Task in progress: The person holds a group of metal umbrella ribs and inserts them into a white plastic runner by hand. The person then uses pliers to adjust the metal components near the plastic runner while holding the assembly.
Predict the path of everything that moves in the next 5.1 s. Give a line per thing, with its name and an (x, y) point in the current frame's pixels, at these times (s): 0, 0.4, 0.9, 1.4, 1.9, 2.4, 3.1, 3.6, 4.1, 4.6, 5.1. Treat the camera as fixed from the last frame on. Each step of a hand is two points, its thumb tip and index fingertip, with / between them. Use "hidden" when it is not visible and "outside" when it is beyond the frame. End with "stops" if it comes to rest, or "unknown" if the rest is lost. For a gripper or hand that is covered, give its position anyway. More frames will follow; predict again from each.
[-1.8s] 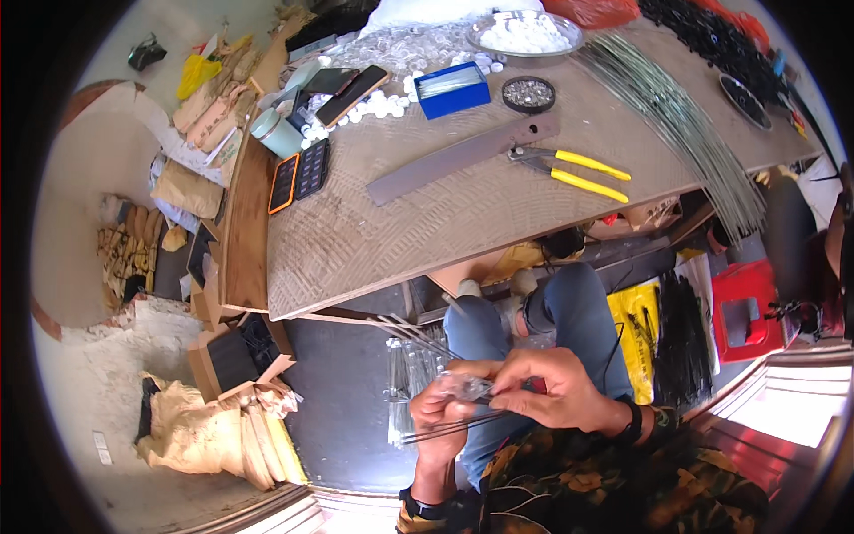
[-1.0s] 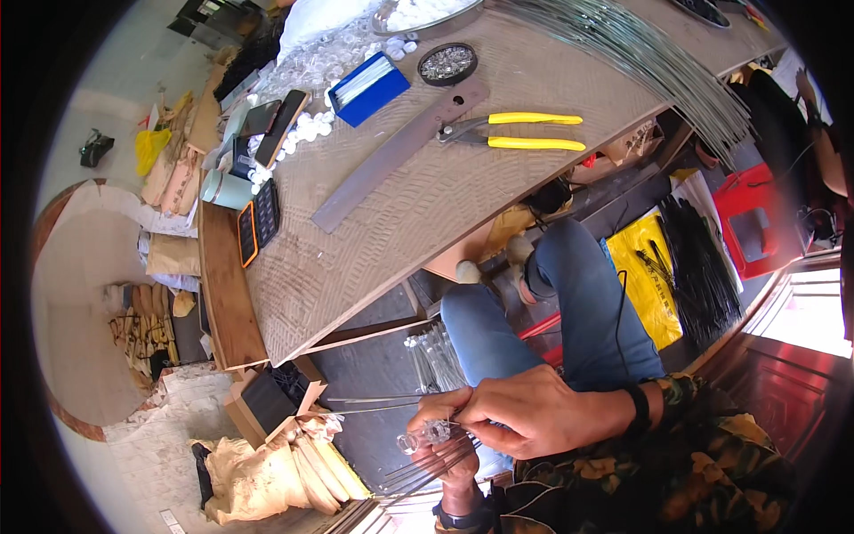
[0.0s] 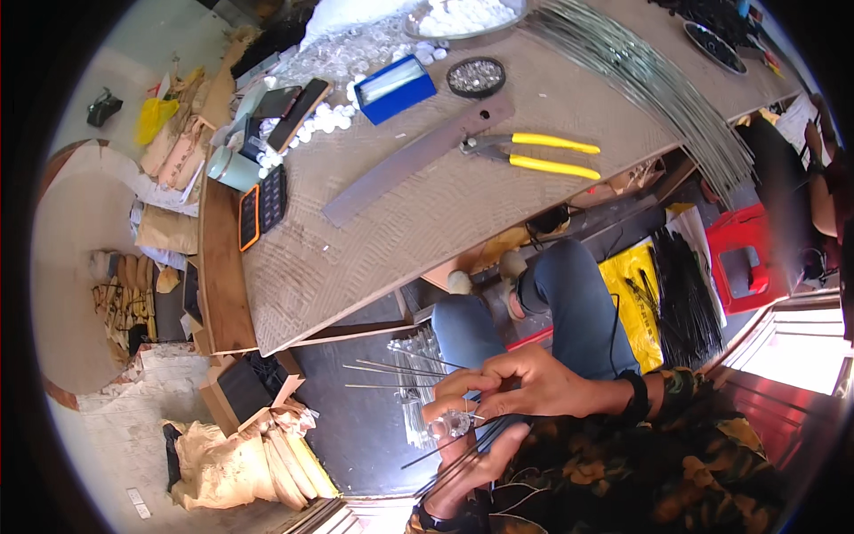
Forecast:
metal umbrella ribs with plastic runner: (451, 422) (416, 393) (434, 378) (444, 389) (433, 397) (429, 401) (453, 434) (465, 428) (445, 397) (429, 381) (412, 382)
yellow-handled pliers: (526, 151) (526, 151) (524, 142) (539, 317) (518, 347) (523, 372) (564, 411) (563, 398) (537, 352) (530, 371) (499, 409)
left hand: (519, 422)/(474, 410) (450, 379)/(442, 374) (476, 372)/(460, 362) (479, 382)/(458, 364) (463, 388)/(446, 372) (468, 392)/(448, 363) (501, 457)/(506, 391) (508, 456)/(516, 391) (501, 416)/(480, 363) (415, 390)/(468, 343) (389, 393)/(460, 356)
right hand: (481, 418)/(489, 405) (523, 220)/(530, 207) (536, 178)/(552, 161) (574, 302)/(557, 282) (541, 335)/(514, 304) (543, 371)/(535, 354) (611, 438)/(563, 394) (606, 404)/(559, 399) (588, 336)/(556, 322) (580, 385)/(549, 371) (541, 431)/(551, 452)

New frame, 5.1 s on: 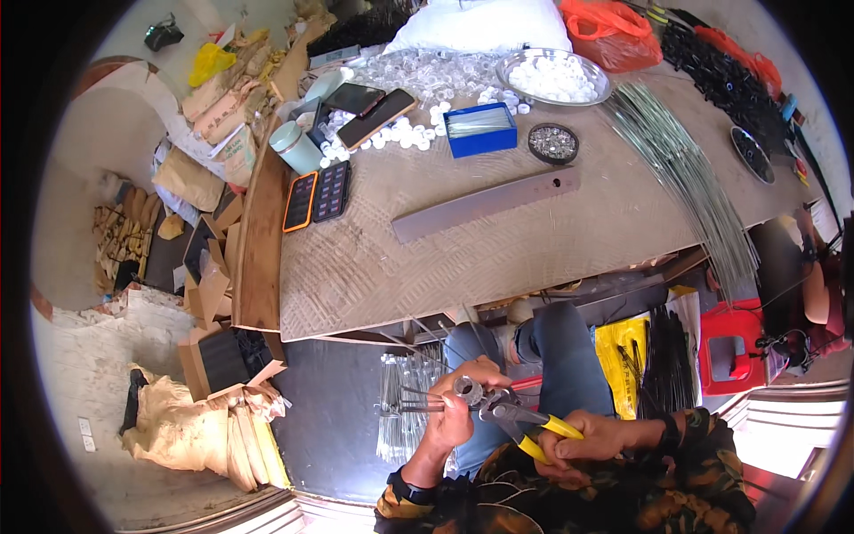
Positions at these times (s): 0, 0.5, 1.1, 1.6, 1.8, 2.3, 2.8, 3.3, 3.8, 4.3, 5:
metal umbrella ribs with plastic runner: (462, 392) (443, 380) (422, 352) (430, 351) (428, 353) (422, 357) (436, 364) (466, 377) (480, 386) (473, 381) (477, 375)
yellow-handled pliers: (528, 427) (595, 131) (561, 116) (556, 118) (562, 109) (447, 351) (480, 350) (520, 326) (525, 369) (514, 366) (526, 357)
left hand: (446, 398)/(502, 378) (414, 379)/(463, 365) (402, 346)/(446, 336) (410, 347)/(450, 341) (412, 352)/(453, 342) (425, 353)/(461, 336) (426, 362)/(456, 354) (451, 369)/(485, 354) (472, 385)/(498, 373) (471, 380)/(501, 371) (472, 381)/(487, 357)
right hand: (560, 450)/(561, 470) (594, 169)/(593, 162) (569, 146)/(575, 138) (569, 145)/(573, 137) (572, 136)/(577, 130) (484, 385)/(474, 359) (502, 370)/(513, 356) (514, 362)/(526, 339) (515, 395)/(524, 369) (510, 385)/(518, 365) (495, 391)/(505, 366)

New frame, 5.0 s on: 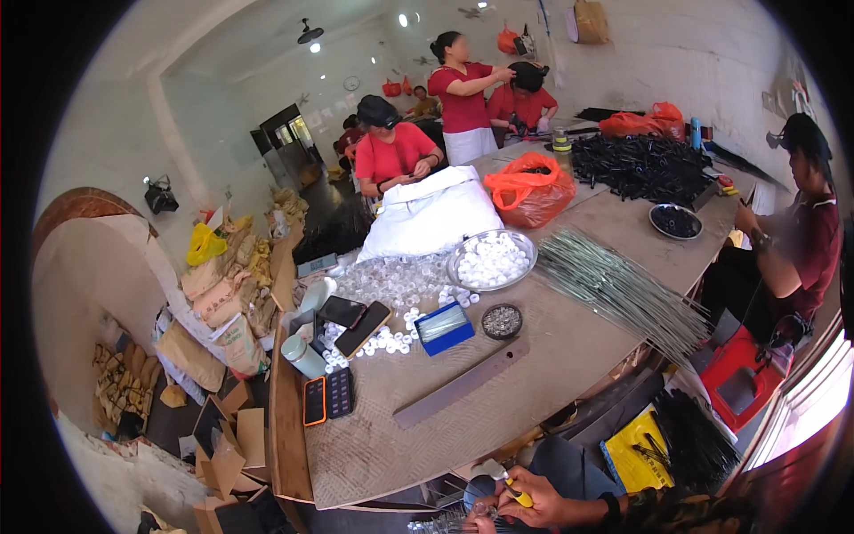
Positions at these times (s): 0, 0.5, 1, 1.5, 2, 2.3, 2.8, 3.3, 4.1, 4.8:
metal umbrella ribs with plastic runner: (480, 510) (446, 527) (447, 531) (453, 526) (461, 523) (457, 519) (468, 528) (467, 527) outside hidden
yellow-handled pliers: (511, 486) (492, 505) (523, 510) (522, 499) (532, 503) (525, 500) (547, 506) (546, 509) (556, 351) (540, 358)
left hand: (476, 513)/(487, 496) (422, 530)/(464, 512) outside/(477, 520) (446, 532)/(479, 508) (462, 526)/(482, 505) (454, 524)/(483, 506) (458, 530)/(494, 520) (458, 532)/(485, 516) outside outside/(434, 533)
right hand: (494, 515)/(496, 496) (490, 516)/(480, 505) (542, 501)/(529, 489) (542, 488)/(525, 463) (556, 496)/(561, 482) (553, 495)/(546, 480) (569, 514)/(561, 499) (568, 510)/(553, 492) (566, 367)/(562, 347) (557, 360)/(560, 346)

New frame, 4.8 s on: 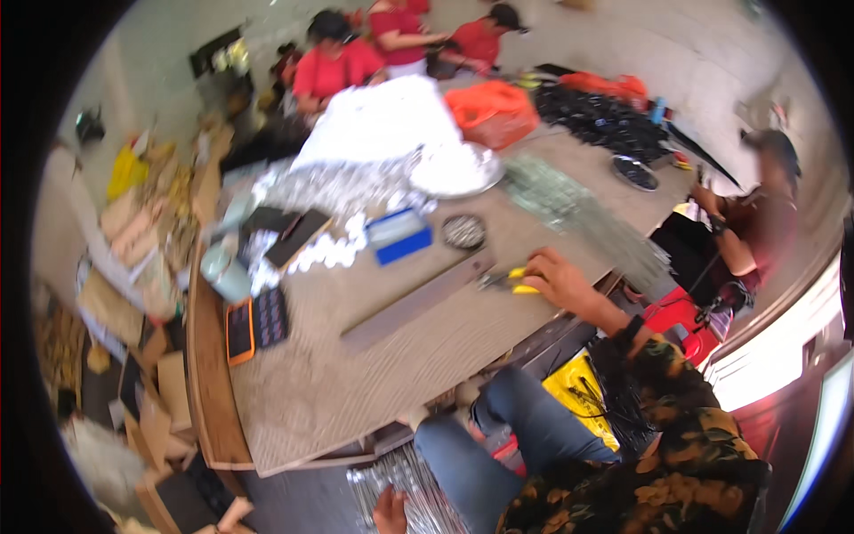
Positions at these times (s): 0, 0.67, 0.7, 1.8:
left hand: (404, 492)/(395, 483) (492, 458)/(487, 439) (491, 458)/(487, 440) (484, 460)/(485, 441)
right hand: (537, 280)/(540, 266) (582, 242)/(582, 233) (582, 237)/(586, 228) (611, 197)/(614, 200)

